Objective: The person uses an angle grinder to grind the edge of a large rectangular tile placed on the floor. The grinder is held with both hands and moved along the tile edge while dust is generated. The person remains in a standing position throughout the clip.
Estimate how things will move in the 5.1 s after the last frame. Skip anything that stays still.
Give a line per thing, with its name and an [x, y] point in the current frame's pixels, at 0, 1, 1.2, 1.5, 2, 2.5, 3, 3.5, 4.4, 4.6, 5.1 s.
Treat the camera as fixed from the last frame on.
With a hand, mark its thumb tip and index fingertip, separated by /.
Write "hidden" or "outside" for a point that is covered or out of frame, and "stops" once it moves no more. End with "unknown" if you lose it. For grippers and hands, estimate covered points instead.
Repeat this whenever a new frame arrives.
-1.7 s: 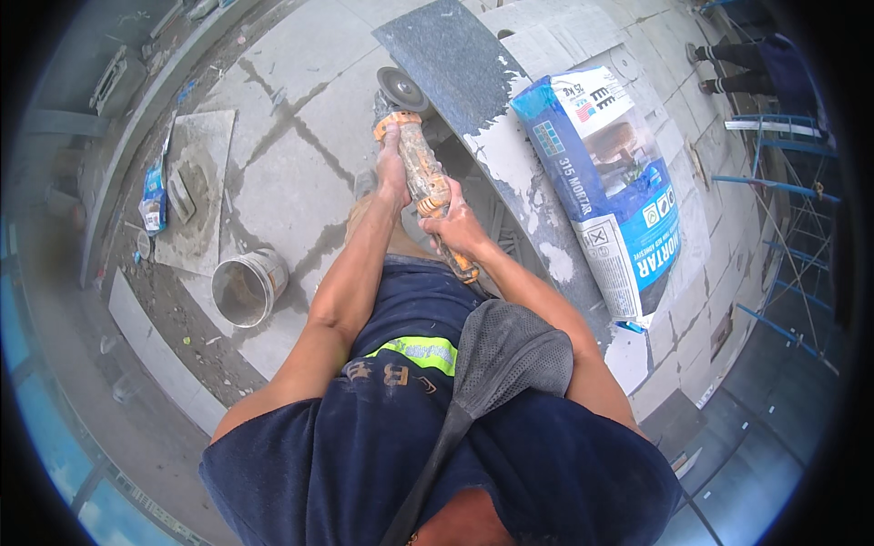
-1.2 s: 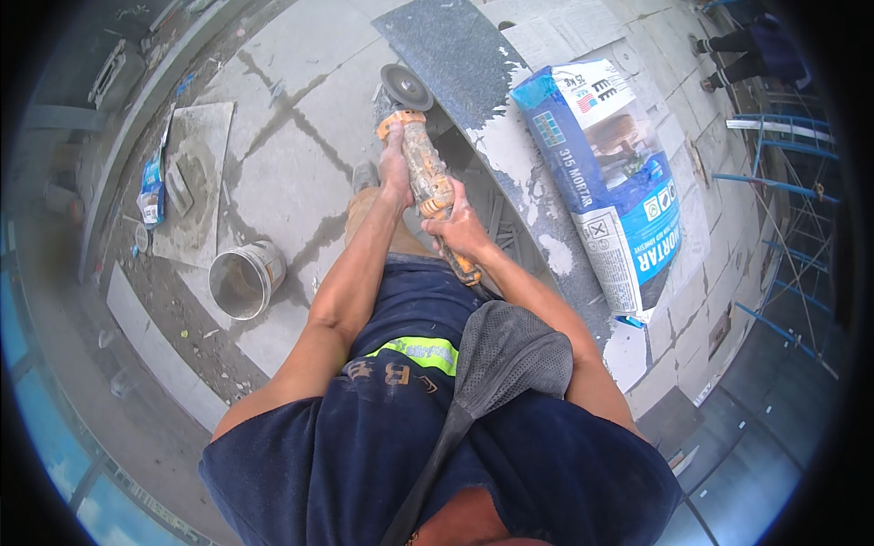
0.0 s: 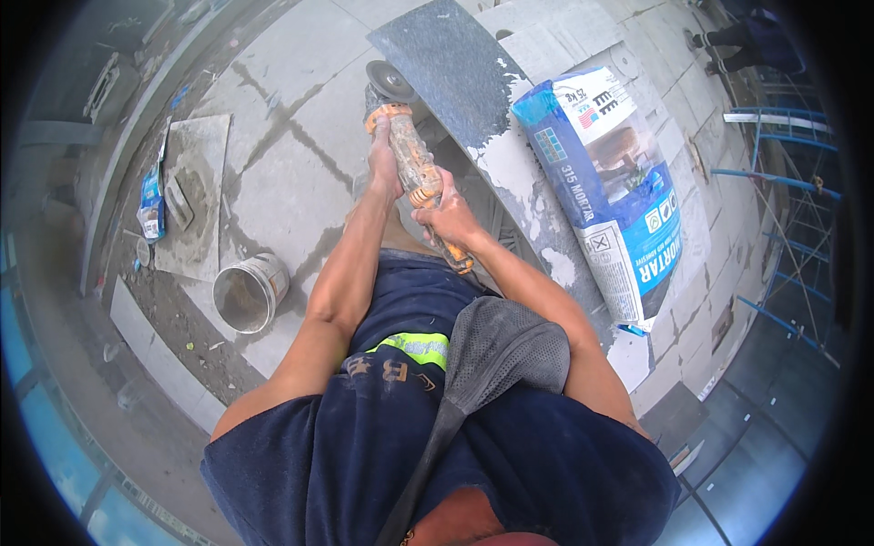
dusty orange angle grinder: [412, 157] [424, 179] [421, 173] [412, 157] [413, 156] [424, 176] [429, 182] [418, 166] [421, 169] [425, 176] [431, 185]
left hand: [379, 118]/[407, 124] [384, 141]/[421, 148] [386, 135]/[417, 142] [375, 120]/[410, 129] [379, 120]/[411, 127] [385, 137]/[423, 145] [389, 145]/[425, 150] [383, 128]/[412, 133] [387, 130]/[415, 137] [392, 137]/[420, 144] [392, 146]/[428, 153]
right hand: [415, 215]/[433, 168] [428, 241]/[448, 192] [425, 233]/[445, 185] [418, 215]/[437, 168] [418, 216]/[438, 170] [429, 237]/[448, 188] [435, 243]/[452, 194] [422, 225]/[442, 178] [426, 229]/[445, 180] [429, 237]/[448, 188] [436, 249]/[455, 200]

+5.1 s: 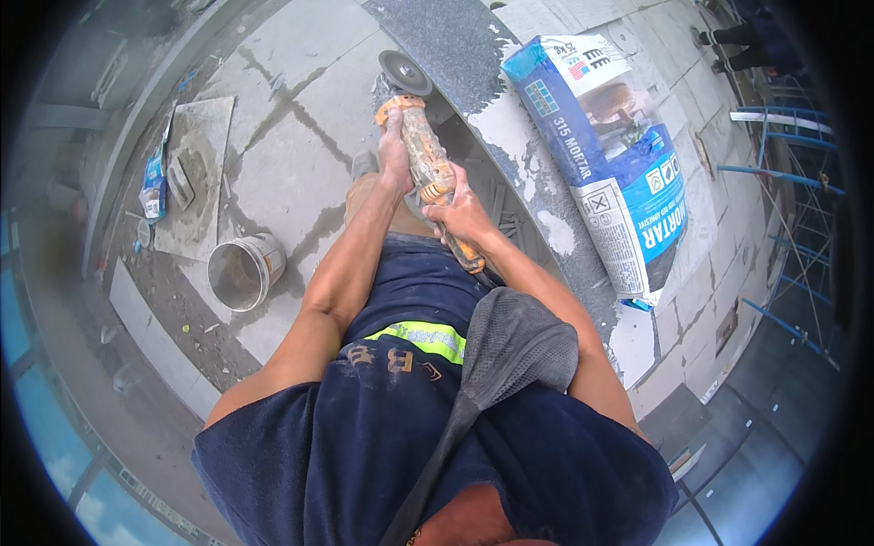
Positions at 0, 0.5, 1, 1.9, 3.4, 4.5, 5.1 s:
dusty orange angle grinder: [423, 147] [415, 131] [413, 119] [426, 144] [413, 123] [429, 160] [417, 131]
left hand: [385, 109]/[422, 119] [380, 91]/[413, 100] [376, 80]/[408, 88] [392, 102]/[419, 108] [383, 84]/[409, 92] [394, 115]/[424, 123] [387, 90]/[412, 97]
right hand: [426, 210]/[448, 163] [418, 188]/[437, 144] [413, 175]/[431, 135] [429, 203]/[447, 156] [412, 179]/[433, 138] [431, 219]/[450, 173] [418, 186]/[437, 143]

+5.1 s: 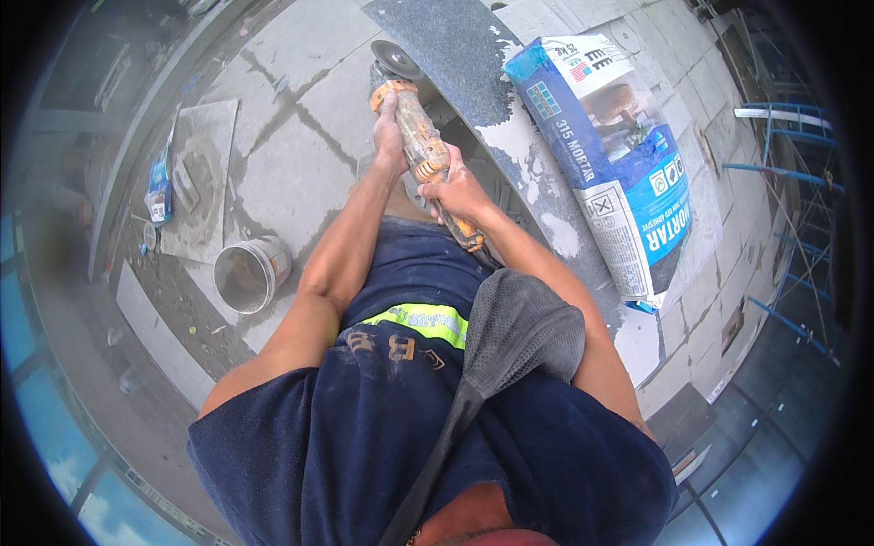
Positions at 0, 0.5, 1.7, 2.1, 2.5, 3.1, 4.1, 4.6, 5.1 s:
dusty orange angle grinder: [419, 134] [425, 145] [422, 142] [423, 134] [425, 143] [432, 154] [441, 167] [426, 143] [425, 146]
left hand: [388, 93]/[413, 99] [393, 104]/[417, 110] [389, 102]/[418, 110] [390, 96]/[414, 102] [395, 105]/[414, 108] [395, 114]/[424, 120] [415, 125]/[422, 127] [398, 104]/[412, 107] [398, 107]/[418, 110]
right hand: [420, 189]/[439, 145] [426, 202]/[446, 157] [425, 199]/[445, 154] [425, 190]/[444, 145] [429, 200]/[447, 155] [436, 214]/[454, 168] [442, 221]/[459, 175] [430, 195]/[447, 151] [431, 203]/[447, 157]

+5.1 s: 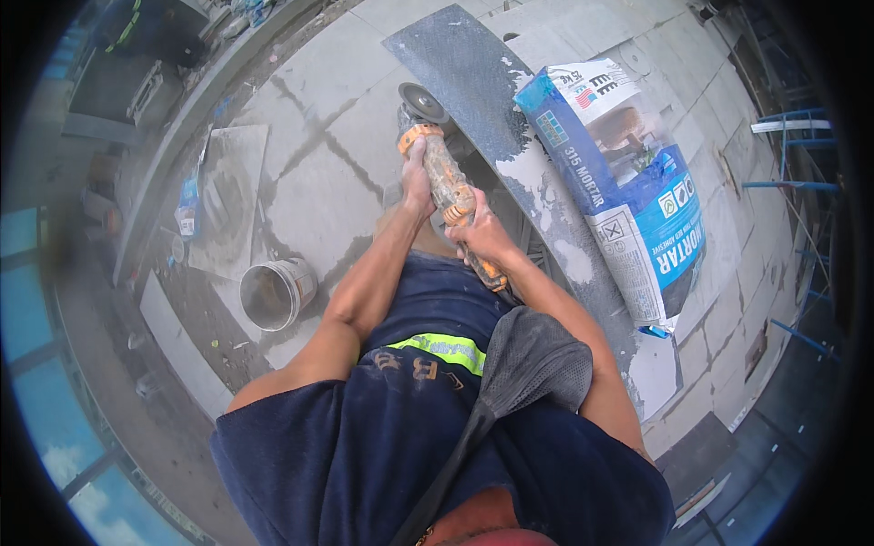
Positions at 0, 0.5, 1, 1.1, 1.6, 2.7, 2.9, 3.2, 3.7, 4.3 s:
dusty orange angle grinder: [444, 176] [455, 191] [458, 194] [455, 190] [449, 174] [446, 175] [443, 169] [453, 185] [461, 200] [452, 185]
left hand: [418, 138]/[437, 141] [425, 152]/[449, 158] [431, 156]/[447, 161] [428, 152]/[444, 156] [433, 140]/[437, 142] [428, 143]/[433, 143] [428, 136]/[433, 138] [433, 151]/[441, 153] [443, 166]/[447, 165] [434, 151]/[443, 153]
right hand: [448, 231]/[465, 187] [458, 247]/[475, 202] [459, 251]/[477, 205] [457, 246]/[474, 203] [453, 227]/[467, 186] [448, 230]/[465, 187] [445, 223]/[462, 180] [455, 243]/[472, 198] [464, 259]/[481, 213] [453, 243]/[471, 198]

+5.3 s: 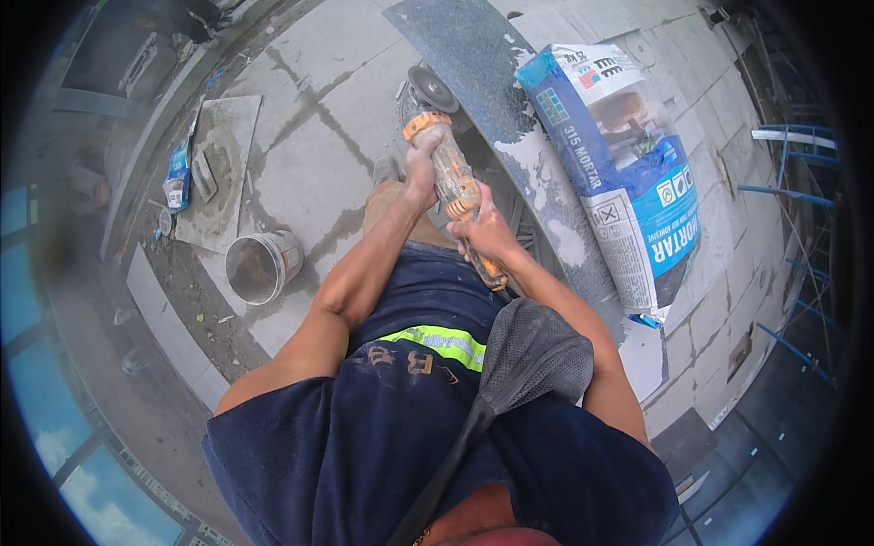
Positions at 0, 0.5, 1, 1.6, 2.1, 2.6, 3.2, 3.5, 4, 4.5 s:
dusty orange angle grinder: [451, 167] [451, 170] [445, 150] [454, 170] [455, 172] [451, 163] [457, 176] [458, 177] [450, 156] [457, 173]
left hand: [434, 132]/[439, 134] [436, 135]/[435, 134] [433, 118]/[431, 115] [439, 134]/[438, 132] [442, 139]/[437, 134] [440, 130]/[437, 127] [443, 141]/[438, 137] [445, 144]/[438, 138] [438, 126]/[436, 123] [445, 141]/[440, 135]
right hand: [451, 227]/[470, 181] [452, 229]/[472, 184] [445, 205]/[463, 164] [455, 228]/[474, 183] [455, 232]/[475, 187] [453, 221]/[472, 175] [459, 235]/[478, 189] [459, 237]/[479, 191] [449, 215]/[467, 172] [458, 233]/[477, 188]

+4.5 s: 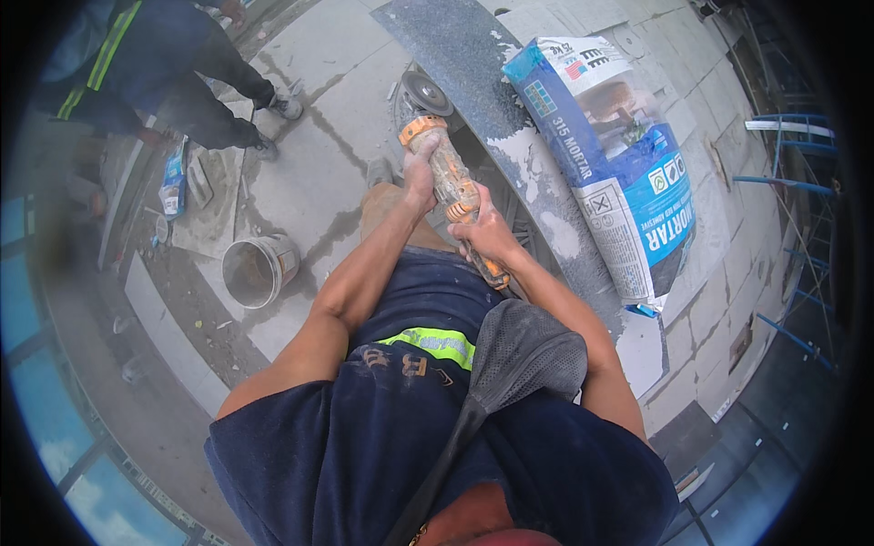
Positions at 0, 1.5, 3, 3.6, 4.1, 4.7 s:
dusty orange angle grinder: [448, 169] [441, 154] [455, 183] [444, 156] [452, 175] [461, 187]
left hand: [435, 138]/[430, 132] [429, 123]/[429, 120] [443, 150]/[437, 145] [432, 126]/[431, 124] [440, 141]/[436, 136] [445, 153]/[445, 150]
right hand: [451, 229]/[469, 183] [443, 211]/[459, 168] [458, 242]/[476, 196] [446, 214]/[463, 170] [457, 231]/[473, 185] [463, 247]/[480, 200]

